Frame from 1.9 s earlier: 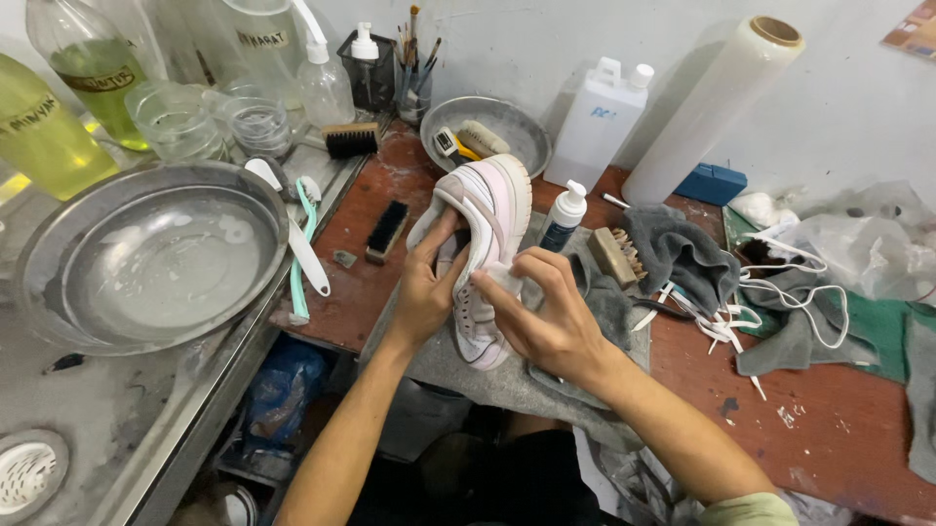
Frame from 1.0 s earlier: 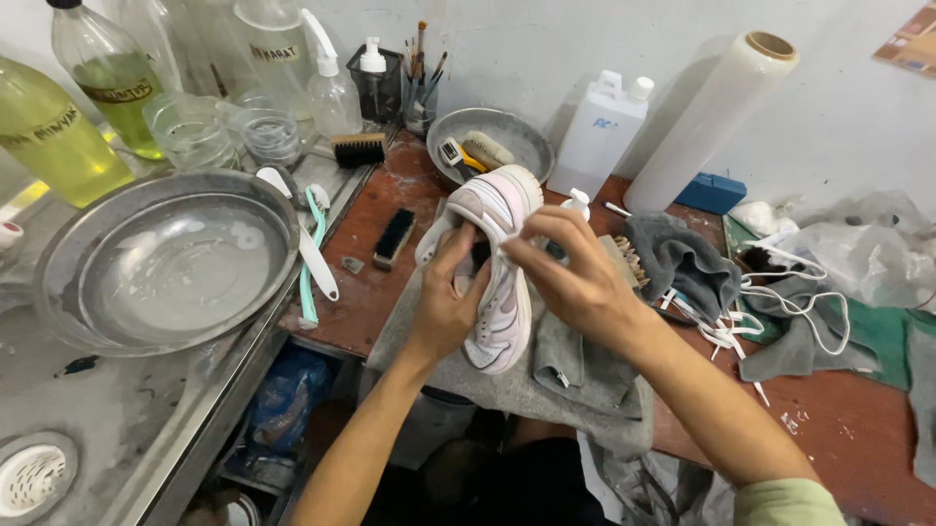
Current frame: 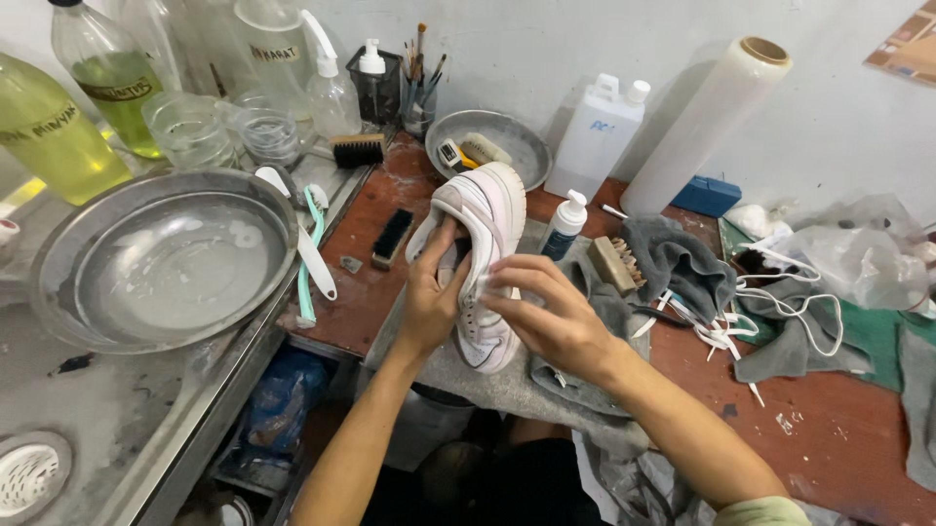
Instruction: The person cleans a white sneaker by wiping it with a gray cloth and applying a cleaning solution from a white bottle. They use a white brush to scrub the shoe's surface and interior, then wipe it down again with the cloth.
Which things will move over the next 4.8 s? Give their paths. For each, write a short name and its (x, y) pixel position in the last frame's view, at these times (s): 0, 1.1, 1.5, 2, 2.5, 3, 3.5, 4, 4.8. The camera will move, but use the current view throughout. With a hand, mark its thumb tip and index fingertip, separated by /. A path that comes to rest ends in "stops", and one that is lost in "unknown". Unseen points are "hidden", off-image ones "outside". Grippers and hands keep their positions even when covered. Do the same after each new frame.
white and pink sneaker: (480, 260) (482, 262) (472, 259) (459, 257) (474, 271) (498, 254) (470, 242) (457, 248) (476, 249)
gray cleaning cloth: (591, 339) (591, 339) (591, 339) (591, 339) (560, 244) (524, 269) (487, 343) (430, 324) (604, 342)
left hand: (478, 263)/(472, 220) (479, 268)/(479, 229) (459, 264)/(454, 222) (442, 261)/(431, 219) (487, 274)/(486, 234) (487, 275)/(509, 257) (449, 255)/(440, 217) (438, 257)/(432, 203) (501, 279)/(476, 228)
right hand: (491, 307)/(480, 313) (499, 277)/(479, 279) (497, 313)/(487, 316) (603, 325)/(607, 313) (509, 236)/(513, 181) (506, 248)/(473, 210) (526, 330)/(509, 292) (440, 344)/(439, 332) (559, 392)/(563, 380)

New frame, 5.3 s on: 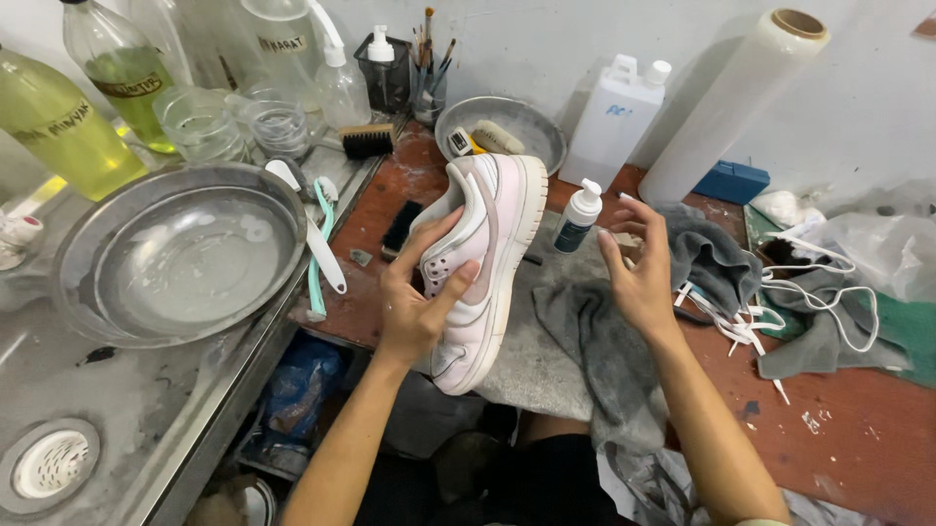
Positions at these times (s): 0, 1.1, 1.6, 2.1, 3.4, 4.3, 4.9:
white and pink sneaker: (477, 269) (486, 317) (491, 321) (491, 321) (491, 321) (490, 309) (477, 278)
small white sponge: hidden (459, 238) (459, 231) (514, 239) (507, 249) (611, 256) (508, 282)
small white foam pump bottle with dark label: (578, 216) (607, 224) (612, 227) (571, 264) (584, 215) stops
left hand: (479, 272)/(461, 219) (548, 351)/(560, 323) (476, 244)/(487, 220) (514, 262)/(505, 221) (511, 276)/(489, 241) (510, 317)/(511, 299) (475, 250)/(475, 244)
right hand: (604, 241)/(626, 205) (605, 198)/(640, 169) (583, 233)/(638, 173) (541, 288)/(563, 227) (556, 213)/(609, 158) (607, 274)/(622, 246) (513, 300)/(512, 283)

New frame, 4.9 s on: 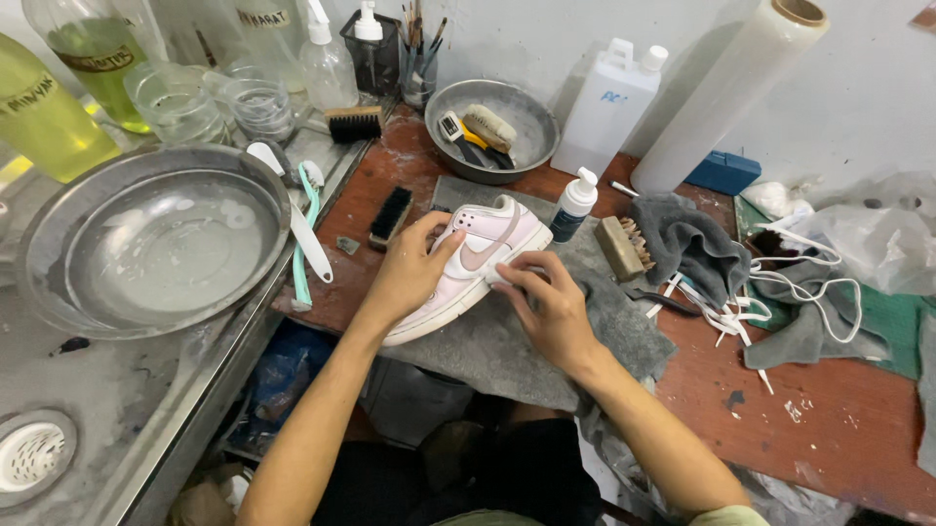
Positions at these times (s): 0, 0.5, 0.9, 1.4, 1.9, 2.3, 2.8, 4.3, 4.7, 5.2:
white and pink sneaker: (465, 269) (466, 268) (468, 276) (478, 286) (483, 292) (479, 288) (476, 286) (472, 282) stops
small white sponge: (497, 273) (494, 270) (494, 270) hidden hidden hidden hidden hidden (491, 272) (504, 248)
left hand: (463, 240)/(464, 233) (463, 238)/(463, 233) (462, 243)/(468, 234) (491, 260)/(497, 250) (501, 268)/(513, 261) (487, 263)/(495, 255) (475, 256)/(489, 253) (468, 259)/(469, 250) (460, 255)/(463, 243) (455, 252)/(458, 242)
right hand: (502, 291)/(502, 274) (492, 280)/(493, 277) (499, 283)/(497, 273) (505, 282)/(500, 276) (498, 289)/(493, 284) (490, 289)/(483, 283) (498, 272)/(487, 270) (485, 279)/(480, 273) (495, 286)/(491, 279) (504, 261)/(503, 255)

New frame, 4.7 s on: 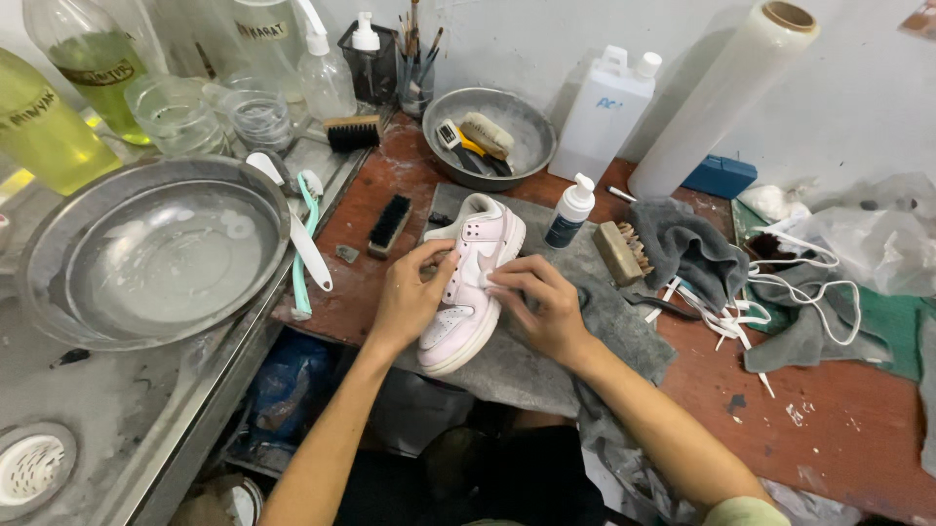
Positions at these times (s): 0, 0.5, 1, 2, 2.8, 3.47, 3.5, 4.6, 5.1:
white and pink sneaker: (468, 285) (467, 282) (464, 282) (469, 285) (467, 288) (463, 283) (463, 285) (445, 266) (471, 286)
small white sponge: (490, 279) (503, 254) (495, 271) hidden (587, 291) (587, 291) (587, 291) (582, 291) (572, 269)
gray cleaning cloth: (620, 343) (620, 343) (620, 343) (557, 315) (509, 273) (523, 303) (524, 305) (537, 330) (537, 330)
left hand: (459, 262)/(462, 250) (454, 258)/(458, 249) (454, 255)/(458, 243) (460, 261)/(464, 249) (449, 266)/(472, 265) (452, 262)/(452, 263) (453, 262)/(453, 262) (429, 250)/(437, 264) (516, 304)/(512, 269)
right hand: (495, 293)/(490, 286) (503, 267)/(502, 261) (492, 279)/(493, 277) (540, 251)/(546, 241) (469, 326)/(465, 320) (494, 285)/(495, 278) (495, 285)/(495, 280) (568, 314)/(569, 279) (569, 291)/(585, 241)

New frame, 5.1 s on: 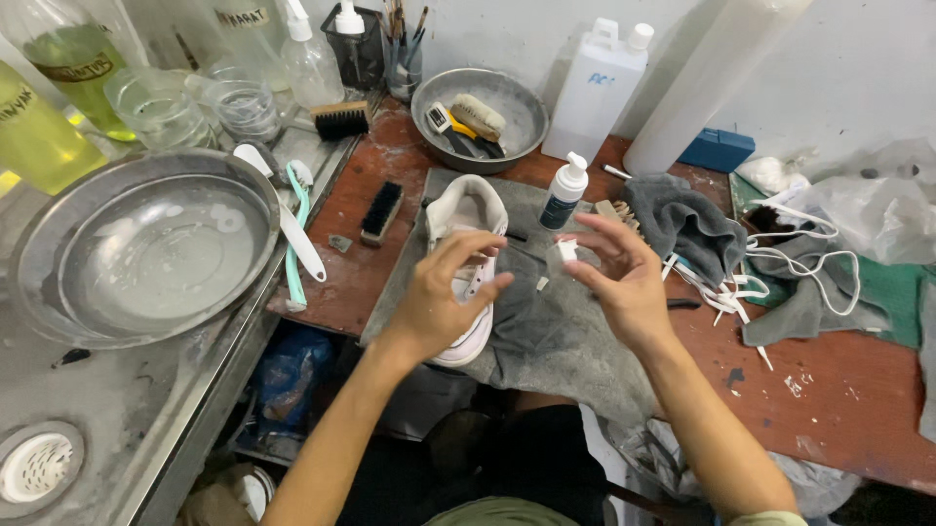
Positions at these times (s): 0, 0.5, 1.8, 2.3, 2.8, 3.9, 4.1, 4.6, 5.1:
white and pink sneaker: (465, 269) (465, 269) (465, 269) (465, 269) (465, 272) (458, 261) (463, 262) (464, 307) (456, 306)
small white sponge: (567, 250) (490, 261) (487, 257) (465, 255) (532, 271) (536, 265) (584, 202) (550, 198) (551, 260)
small white foam pump bottle with dark label: (565, 193) (565, 193) (531, 276) (577, 196) stops
left hand: (511, 286)/(506, 251) (497, 282)/(496, 257) (488, 281)/(468, 233) (474, 280)/(447, 239) (494, 255)/(485, 213) (450, 208)/(415, 225) (449, 224)/(436, 233) (507, 298)/(498, 304) (472, 270)/(478, 286)
right hand: (565, 272)/(581, 220) (544, 205)/(604, 148) (507, 304)/(506, 245) (554, 193)/(620, 140) (535, 291)/(528, 276) (541, 282)/(526, 271) (592, 223)/(585, 203) (557, 215)/(549, 210) (551, 278)/(546, 253)

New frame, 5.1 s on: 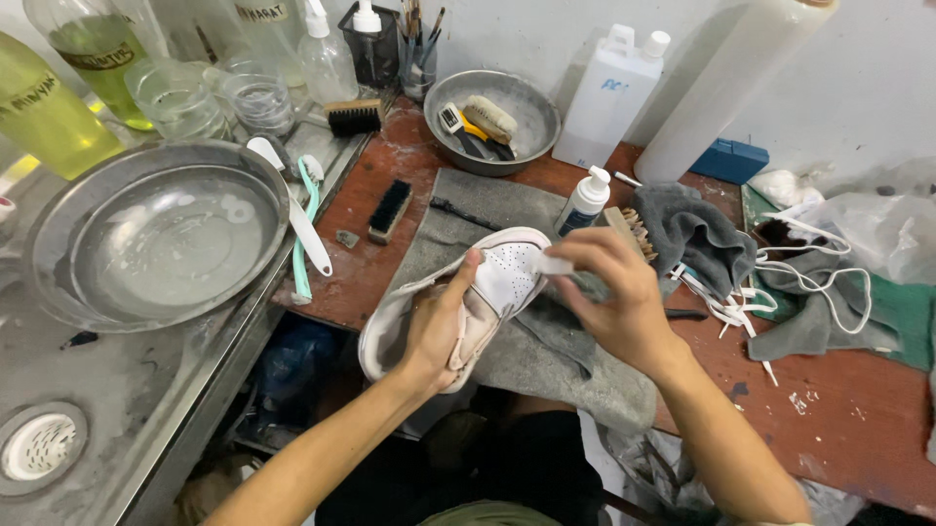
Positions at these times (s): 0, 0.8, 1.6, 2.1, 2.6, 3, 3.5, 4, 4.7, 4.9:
left hand: (476, 271)/(481, 288) (477, 263)/(471, 268) (483, 257)/(482, 253) (469, 257)/(487, 259) (478, 261)/(491, 263) (503, 279)/(508, 287) (466, 256)/(486, 263) (457, 247)/(482, 253) (458, 240)/(489, 255) (451, 246)/(477, 265)
right hand: (554, 282)/(550, 257) (519, 264)/(511, 271) (505, 278)/(487, 283) (509, 294)/(498, 298) (514, 265)/(508, 267) (498, 266)/(498, 268) (507, 287)/(501, 289) (480, 268)/(467, 270) (514, 274)/(517, 275) (522, 251)/(522, 250)

